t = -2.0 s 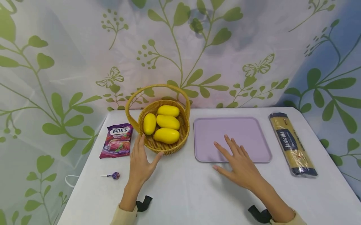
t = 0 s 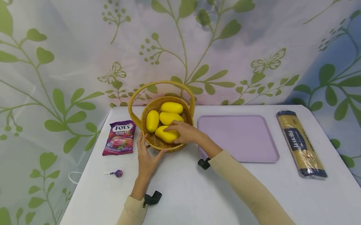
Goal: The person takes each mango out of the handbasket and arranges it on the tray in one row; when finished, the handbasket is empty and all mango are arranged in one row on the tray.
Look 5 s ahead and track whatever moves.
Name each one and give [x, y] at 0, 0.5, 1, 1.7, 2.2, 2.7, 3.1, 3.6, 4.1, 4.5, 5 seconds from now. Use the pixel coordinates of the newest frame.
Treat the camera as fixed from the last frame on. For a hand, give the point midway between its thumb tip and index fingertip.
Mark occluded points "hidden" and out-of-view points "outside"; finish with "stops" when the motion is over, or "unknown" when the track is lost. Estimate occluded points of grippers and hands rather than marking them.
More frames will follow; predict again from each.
yellow mango: [167, 134] [167, 134] [168, 131] [179, 125] [198, 128] [214, 130] [213, 132] [212, 132] [213, 132] [208, 133] [209, 132]
right hand: [170, 137] [171, 137] [171, 135] [182, 129] [203, 133] [218, 133] [216, 134] [216, 133] [216, 133] [215, 135] [215, 136]

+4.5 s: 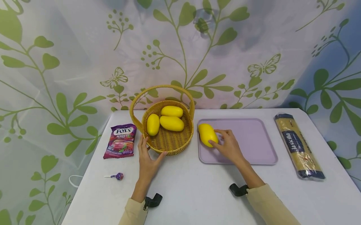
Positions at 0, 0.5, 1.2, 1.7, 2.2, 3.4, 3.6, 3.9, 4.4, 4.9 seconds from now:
right hand: [214, 137] [215, 138] [187, 130] [172, 127] [170, 127] [164, 134] [165, 134] [165, 133] [165, 132] [170, 130]

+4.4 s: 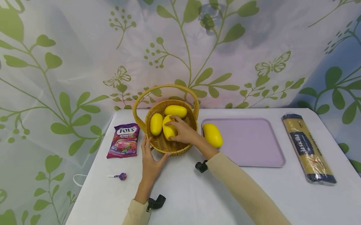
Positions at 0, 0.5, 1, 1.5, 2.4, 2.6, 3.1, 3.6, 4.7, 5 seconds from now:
yellow mango: [170, 128] [174, 126] [179, 126] [186, 126] [223, 123] [229, 126] [232, 133] stops
right hand: [169, 132] [174, 130] [179, 131] [187, 132] [225, 130] [231, 132] [234, 137] [233, 138] [231, 135] [220, 134]

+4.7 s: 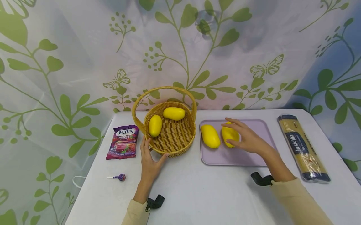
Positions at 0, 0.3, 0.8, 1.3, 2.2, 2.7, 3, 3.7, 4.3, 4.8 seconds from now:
yellow mango: [174, 113] [174, 113] [174, 113] [174, 113] [168, 116] [167, 122] [167, 124] [169, 124] [171, 125] [173, 125]
right hand: [228, 135] [217, 134] [188, 138] [173, 129] [168, 120] [167, 126] [168, 128] [169, 128] [170, 130] [173, 131]

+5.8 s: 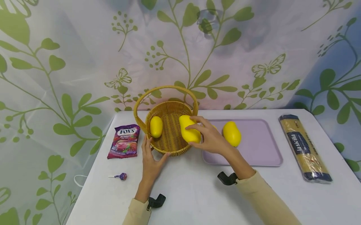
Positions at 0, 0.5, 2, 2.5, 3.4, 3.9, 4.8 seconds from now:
yellow mango: [190, 130] [209, 129] [251, 129] [250, 132] [247, 134] stops
right hand: [191, 137] [210, 137] [252, 134] [251, 137] [248, 138] [247, 137] [240, 131]

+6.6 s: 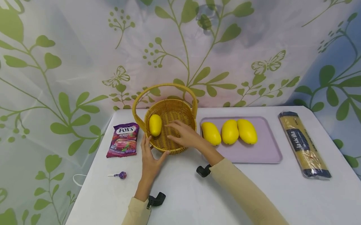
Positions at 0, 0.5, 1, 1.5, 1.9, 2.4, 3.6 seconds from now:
yellow mango: [155, 125] [155, 125] [155, 125] [156, 126] [159, 127] [160, 127] [171, 127]
right hand: [169, 132] [159, 124] [154, 129] [155, 132] [158, 132] [158, 131] [169, 133]

